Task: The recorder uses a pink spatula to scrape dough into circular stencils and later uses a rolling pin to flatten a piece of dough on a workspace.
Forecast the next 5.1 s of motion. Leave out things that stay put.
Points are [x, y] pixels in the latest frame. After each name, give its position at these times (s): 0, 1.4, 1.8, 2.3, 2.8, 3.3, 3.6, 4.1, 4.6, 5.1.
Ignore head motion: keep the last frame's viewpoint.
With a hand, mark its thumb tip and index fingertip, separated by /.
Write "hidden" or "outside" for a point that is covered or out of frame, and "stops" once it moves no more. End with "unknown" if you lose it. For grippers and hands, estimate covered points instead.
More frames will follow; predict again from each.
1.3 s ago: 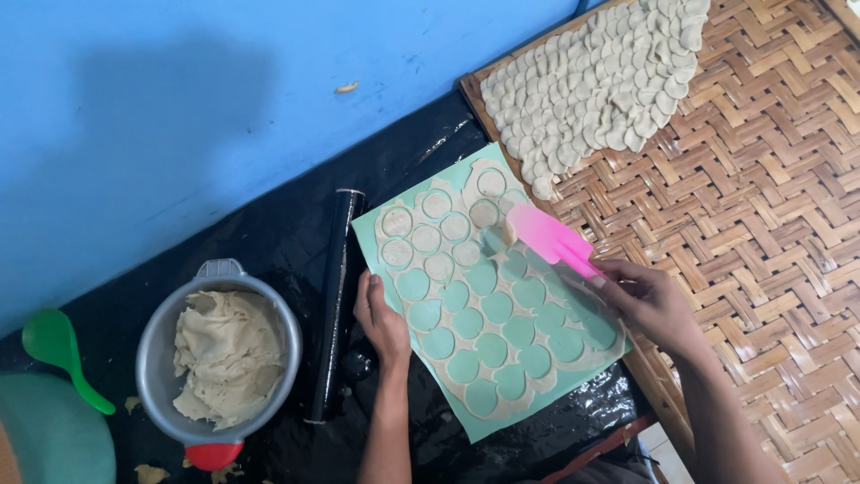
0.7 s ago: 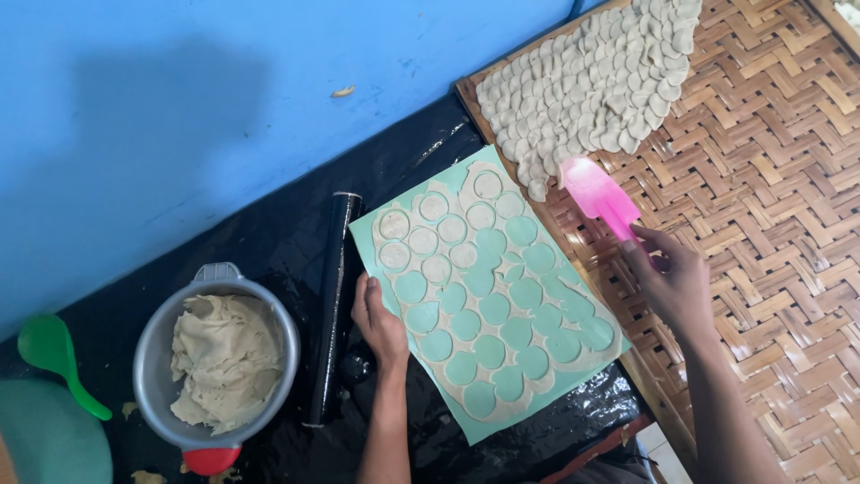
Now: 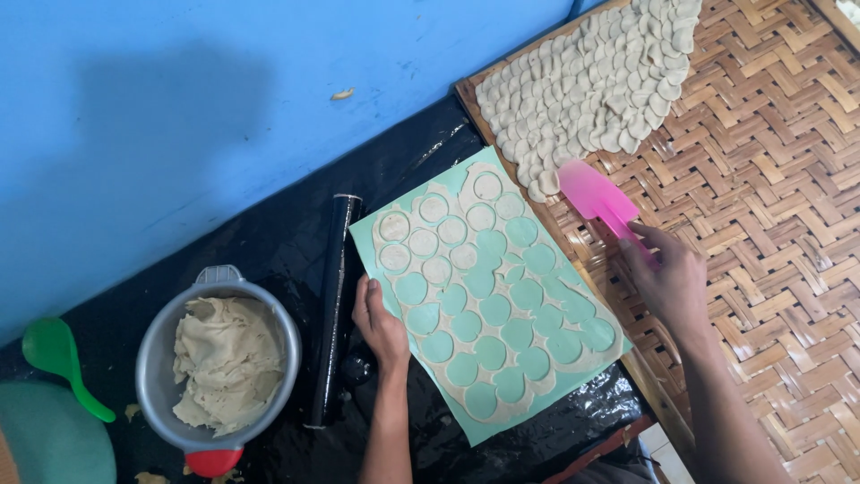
pink spatula: [602, 200] [516, 256] [503, 253] [500, 254] [517, 257] [513, 268] [529, 267] [603, 201] [621, 196] [489, 270]
round dough disc: [464, 255] [464, 255] [464, 255] [464, 255] [464, 255] [460, 266] [479, 264] [564, 175] [553, 182] [553, 182]
right hand: [626, 244]/[633, 227] [556, 296]/[552, 273] [549, 291]/[540, 265] [554, 287]/[540, 265] [563, 290]/[553, 267] [560, 300]/[555, 283] [582, 304]/[572, 288] [628, 247]/[635, 231] [641, 249]/[647, 226] [532, 309]/[528, 283]

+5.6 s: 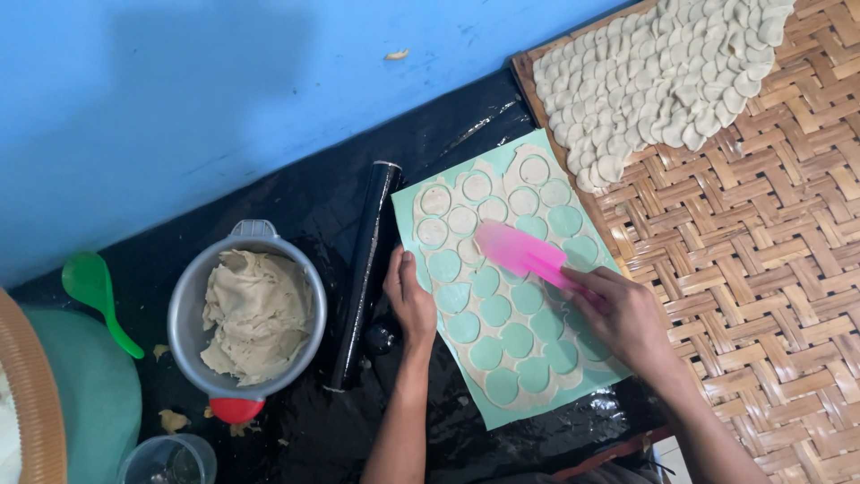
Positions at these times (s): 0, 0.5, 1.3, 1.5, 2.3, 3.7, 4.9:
pink spatula: [527, 255] [522, 263] [672, 194] [675, 189] [586, 228] [546, 231] [708, 193]
mint green sheet with cut dough: [509, 276] [511, 276] [530, 281] [529, 280] [524, 277] [524, 280] [531, 282]
round dough disc: [472, 250] [466, 253] [631, 164] [624, 166] [617, 168] [617, 168] hidden
round dough disc: [492, 210] [492, 210] [492, 210] [492, 210] [492, 210] [495, 212] [653, 157]
right hand: [568, 295]/[566, 270] [572, 307]/[563, 287] [692, 250]/[694, 234] [696, 243]/[701, 226] [621, 278]/[622, 254] [591, 280]/[583, 264] [722, 246]/[735, 227]

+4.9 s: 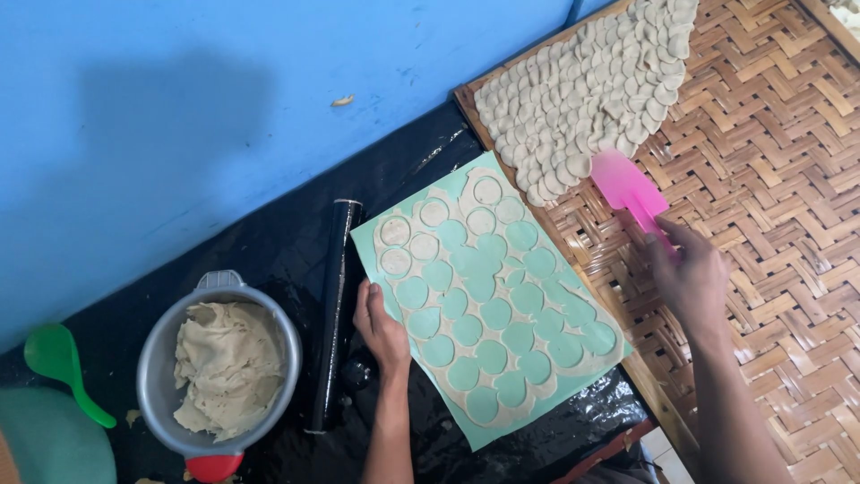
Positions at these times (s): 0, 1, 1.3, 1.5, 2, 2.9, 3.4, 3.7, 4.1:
pink spatula: [632, 192] [536, 233] [532, 233] [526, 234] [533, 234] [634, 186] [654, 202] [651, 258] [630, 287]
mint green sheet with cut dough: [488, 297] [483, 298] [484, 297] [485, 297] [487, 297] [488, 297] [511, 302] [534, 304] [539, 303]
round dough disc: [481, 221] [481, 221] [481, 221] [480, 219] [490, 215] [599, 155] hidden hidden hidden
left hand: [374, 287]/[386, 270] [371, 289]/[385, 271] [372, 289]/[386, 272] [372, 288]/[384, 271] [373, 287]/[386, 274] [373, 286]/[384, 268] [401, 264]/[419, 255] [429, 253]/[447, 240] [439, 252]/[458, 241]
right hand: [652, 238]/[660, 219] [571, 272]/[568, 249] [564, 271]/[564, 249] [563, 275]/[565, 253] [578, 282]/[567, 264] [649, 231]/[657, 216] [668, 256]/[679, 233] [668, 316]/[676, 292] [649, 345]/[654, 319]

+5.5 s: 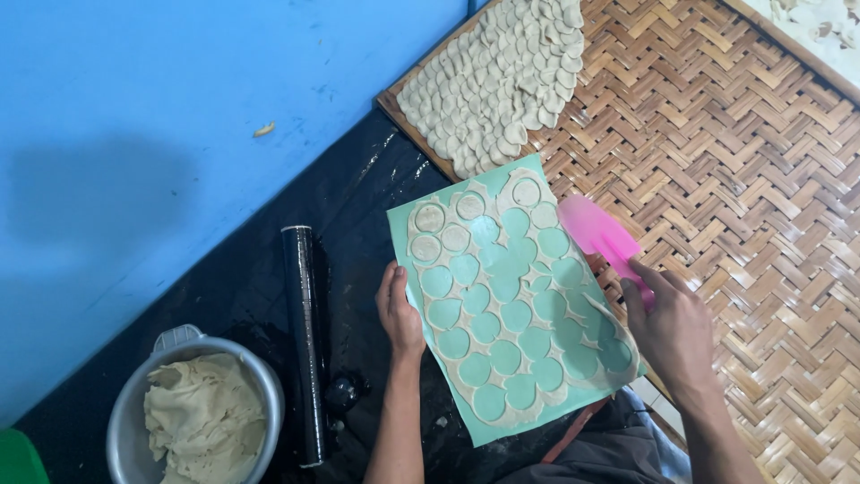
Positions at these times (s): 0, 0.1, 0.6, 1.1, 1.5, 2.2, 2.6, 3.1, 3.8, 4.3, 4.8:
pink spatula: [603, 237] [605, 237] [598, 238] [585, 236] [584, 228] [587, 216] [577, 217] [564, 216] [571, 152] [591, 154] [517, 223]
round dough disc: [544, 215] [544, 215] [544, 215] [545, 215] [521, 224] stops
round dough disc: [525, 192] [525, 192] [525, 192] [525, 192] [525, 192] [525, 192] [525, 192] [521, 188] [530, 128] [538, 134] [538, 134]
left hand: [398, 270]/[418, 256] [397, 270]/[417, 256] [398, 270]/[416, 256] [395, 272]/[413, 256] [397, 273]/[414, 256] [398, 271]/[417, 257] [397, 272]/[413, 255] [397, 273]/[414, 256] [398, 274]/[418, 261] [397, 277]/[415, 260] [385, 277]/[399, 259]
right hand: [628, 285]/[633, 264] [628, 282]/[634, 264] [622, 284]/[629, 267] [623, 284]/[618, 271] [623, 278]/[615, 263] [611, 260]/[619, 240] [605, 258]/[609, 242] [600, 258]/[590, 250] [597, 192]/[597, 180] [614, 204]/[618, 181] [549, 265]/[548, 243]

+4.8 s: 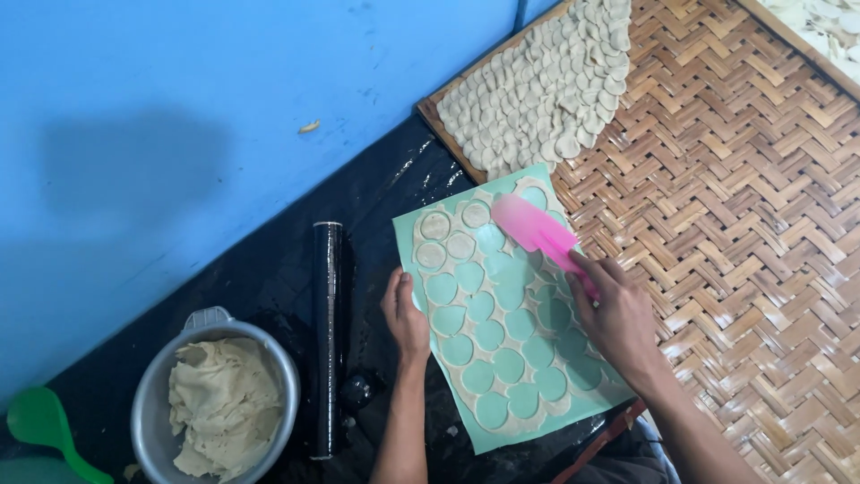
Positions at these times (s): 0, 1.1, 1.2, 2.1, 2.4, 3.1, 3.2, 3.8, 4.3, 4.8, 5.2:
pink spatula: [539, 233] [520, 230] [516, 231] [600, 190] [618, 183] [510, 268] [507, 276] [524, 250] [507, 251] [528, 241] [511, 247]
round dough disc: [476, 214] [470, 213] [468, 211] [562, 161] [556, 165] stops
right hand: [569, 277]/[569, 255] [554, 272]/[554, 254] [554, 275]/[551, 257] [618, 230]/[624, 217] [636, 235]/[641, 210] [551, 309]/[548, 286] [549, 315]/[546, 292] [560, 294]/[559, 273] [548, 280]/[543, 262] [564, 285]/[565, 262] [548, 287]/[544, 270]

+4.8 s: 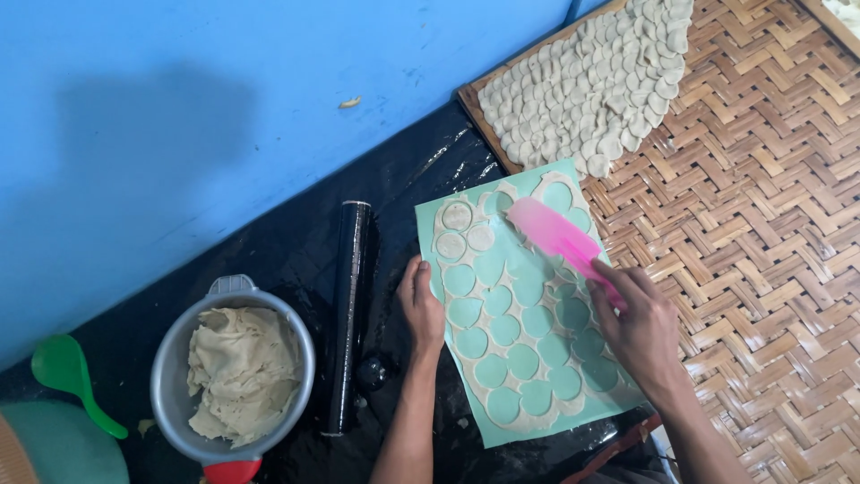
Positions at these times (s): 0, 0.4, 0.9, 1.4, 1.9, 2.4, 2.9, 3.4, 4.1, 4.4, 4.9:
pink spatula: [559, 238] [539, 242] [529, 253] [579, 261] [625, 203] [575, 209] [606, 212] [453, 271] [439, 279] [522, 234] [606, 215]
mint green sheet with cut dough: [527, 301] [528, 302] [528, 300] [528, 299] [498, 347] [504, 376] [490, 355] [475, 323] [479, 322] [482, 327] [489, 334]
round dough disc: [480, 238] [480, 238] [482, 234] [533, 236] [588, 172] [538, 184] [534, 194] stops
round dough disc: [450, 245] [450, 245] [450, 245] [450, 245] [450, 245] [450, 245] [450, 245] [450, 245] [389, 279] [475, 216] [562, 191]
left hand: [422, 265]/[438, 253] [423, 265]/[439, 255] [422, 262]/[437, 252] [416, 261]/[433, 250] [390, 291]/[408, 280] [388, 340]/[399, 329] [373, 324]/[384, 310] [364, 298]/[374, 282] [365, 301]/[373, 283] [371, 302]/[377, 287] [376, 299]/[385, 283]
right hand: [592, 286]/[595, 264] [573, 287]/[571, 269] [572, 298]/[563, 280] [619, 313]/[606, 297] [648, 262]/[653, 243] [606, 248]/[608, 234] [633, 262]/[636, 240] [502, 309]/[495, 285] [485, 306]/[478, 287] [554, 283]/[554, 265] [626, 260]/[632, 245]

